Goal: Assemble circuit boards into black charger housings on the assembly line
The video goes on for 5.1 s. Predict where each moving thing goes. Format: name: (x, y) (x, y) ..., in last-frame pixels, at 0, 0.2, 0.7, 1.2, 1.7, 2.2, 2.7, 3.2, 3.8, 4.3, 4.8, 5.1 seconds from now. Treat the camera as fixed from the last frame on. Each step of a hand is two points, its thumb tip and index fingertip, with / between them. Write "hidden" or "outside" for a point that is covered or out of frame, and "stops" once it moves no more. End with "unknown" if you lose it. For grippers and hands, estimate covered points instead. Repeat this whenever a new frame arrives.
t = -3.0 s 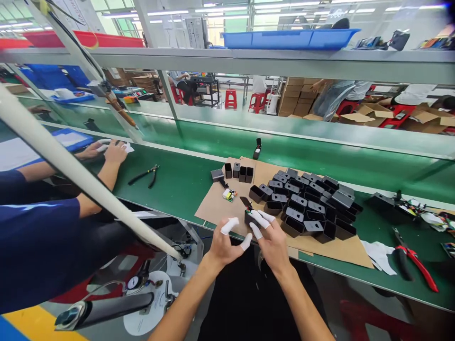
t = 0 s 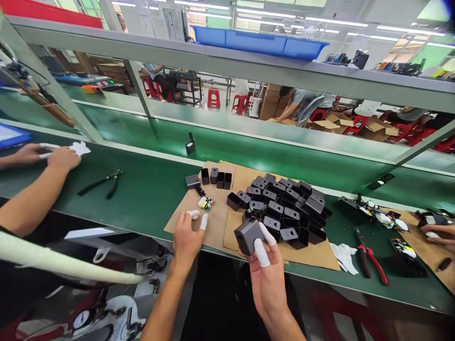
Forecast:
black charger housing: (249, 237) (251, 235) (252, 239) (243, 234) (238, 235) (233, 237) (232, 237) (229, 241) (232, 237) (233, 239) (255, 233) (246, 233)
circuit board with wired black cap: hidden hidden hidden (242, 227) (238, 229) (231, 231) (229, 233) (227, 236) (230, 233) hidden hidden hidden
right hand: (258, 241)/(261, 222) (261, 241)/(250, 228) (258, 239)/(254, 230) (246, 245)/(243, 233) (241, 248)/(239, 237) (237, 249)/(232, 239) (235, 251)/(231, 240) (232, 255)/(227, 243) (235, 247)/(230, 238) (238, 245)/(240, 235) (255, 236)/(253, 230) (250, 241)/(252, 229)

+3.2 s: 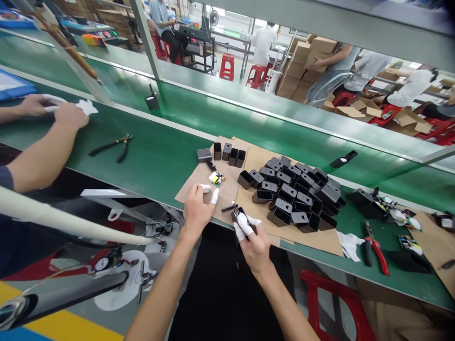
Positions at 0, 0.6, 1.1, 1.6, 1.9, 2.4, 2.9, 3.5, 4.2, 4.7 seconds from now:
black charger housing: (239, 217) (243, 214) (243, 216) (267, 212) (258, 211) (249, 212) (246, 212) (247, 212) (246, 214) (243, 211)
circuit board with wired black cap: (237, 212) (240, 209) hidden hidden hidden (247, 207) (246, 209) (249, 211) (244, 210) (241, 207)
right hand: (241, 230)/(238, 219) (244, 223)/(241, 214) (248, 221)/(250, 213) (267, 215)/(265, 210) (261, 220)/(265, 208) (249, 223)/(247, 211) (247, 221)/(250, 208) (247, 221)/(253, 208) (248, 223)/(247, 212) (245, 220)/(243, 211)

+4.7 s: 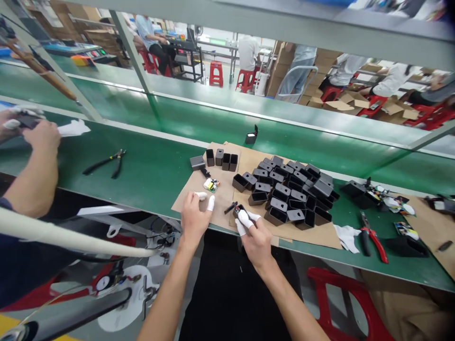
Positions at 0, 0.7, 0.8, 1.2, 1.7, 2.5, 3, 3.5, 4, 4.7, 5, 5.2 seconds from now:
black charger housing: (240, 213) (276, 269) (283, 280) (268, 268) (245, 250) (250, 259) (259, 265) (266, 263) (266, 243) (243, 204) (246, 209) (256, 220)
circuit board with wired black cap: (237, 209) (277, 258) (284, 269) (273, 261) (257, 247) (266, 261) (274, 268) (281, 267) (268, 244) (255, 219) (250, 210) (260, 221)
red and black needle-nose pliers: (368, 232) (368, 232) (368, 229) (378, 232) (306, 249) (313, 277) (320, 285) (320, 281) (299, 249) (307, 225) (325, 234) (316, 241)
left hand: (211, 197)/(208, 197) (292, 271)/(277, 255) (298, 286)/(282, 263) unknown
right hand: (242, 221)/(239, 213) (378, 243)/(381, 239) (373, 240)/(376, 239) (384, 244)/(373, 243) (333, 271)/(319, 255) (342, 309)/(329, 308) (349, 314)/(367, 339) (343, 307)/(329, 276) (303, 259)/(312, 260) (306, 228)/(316, 235) (322, 239)/(332, 239) (318, 242)/(337, 250)

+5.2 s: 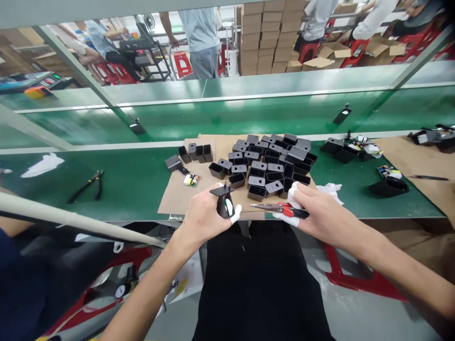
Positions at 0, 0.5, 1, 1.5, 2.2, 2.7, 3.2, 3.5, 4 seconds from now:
black charger housing: (224, 206) (232, 215) (243, 230) (254, 243) (243, 237) (245, 241) (248, 239) (248, 236) (244, 231)
circuit board with wired black cap: (228, 206) (235, 214) (244, 231) (256, 244) (248, 237) (250, 241) (253, 240) (253, 237) (249, 232)
red and black needle-nose pliers: (286, 209) (283, 210) (275, 221) (276, 237) (294, 248) (286, 243) (285, 241) (284, 237) (276, 229)
left hand: (235, 206)/(225, 204) (235, 214)/(229, 213) (266, 237)/(259, 223) (274, 253)/(265, 239) (244, 235)/(245, 231) (236, 233)/(242, 235) (238, 233)/(245, 232) (237, 230)/(244, 229) (235, 225)/(239, 224)
right hand: (283, 211)/(300, 213) (289, 215)/(287, 218) (270, 221)/(268, 223) (266, 239)/(267, 239) (313, 255)/(305, 257) (315, 249)/(294, 246) (314, 247)/(292, 244) (279, 242)/(292, 239) (290, 230)/(287, 231)

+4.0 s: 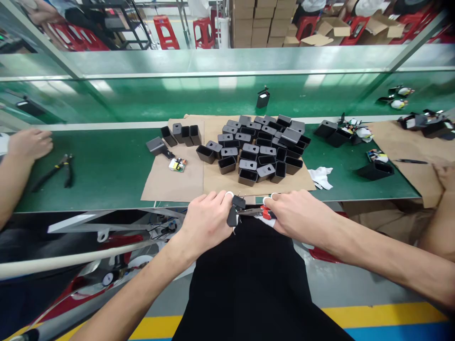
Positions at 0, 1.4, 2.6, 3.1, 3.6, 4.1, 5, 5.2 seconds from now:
black charger housing: (232, 216) (230, 271) (198, 323) (202, 251) (187, 215) (185, 206) (183, 194) (166, 181)
circuit board with wired black cap: (237, 217) (235, 268) (255, 276) (231, 244) (212, 207) (210, 196) (207, 182) (201, 184)
red and black needle-nose pliers: (266, 213) (264, 262) (301, 285) (273, 234) (292, 205) (367, 184) (333, 173) (333, 173)
left hand: (223, 210)/(228, 209) (217, 272)/(225, 262) (222, 325)/(211, 313) (229, 253)/(214, 242) (211, 213)/(200, 204) unknown
right hand: (280, 214)/(276, 215) (279, 260)/(273, 260) (321, 297)/(308, 295) (282, 233)/(282, 238) (285, 209)/(290, 214) (356, 182)/(358, 193) (311, 179)/(314, 174) (225, 192)/(223, 185)

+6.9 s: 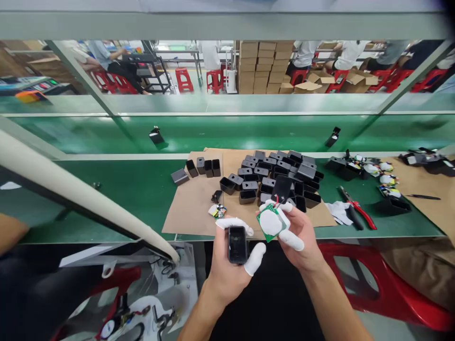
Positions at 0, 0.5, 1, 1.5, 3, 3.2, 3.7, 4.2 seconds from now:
black charger housing: (237, 244) (292, 257) (291, 262) (286, 263) (279, 260) (278, 261) (276, 259) (279, 264)
circuit board with wired black cap: (272, 222) (317, 266) (302, 269) (296, 268) (287, 262) (285, 262) (284, 259) (287, 265)
left hand: (258, 246)/(242, 227) (318, 271)/(295, 236) (314, 272)/(300, 240) (312, 274)/(294, 242) (301, 268)/(285, 243) (295, 266)/(284, 245) (294, 265)/(283, 242) (302, 271)/(284, 245)
right hand: (278, 235)/(272, 207) (352, 303)/(324, 237) (315, 301)/(317, 261) (304, 301)/(309, 256) (297, 290)/(297, 249) (296, 287)/(294, 246) (295, 285)/(291, 245) (296, 288)/(294, 249)

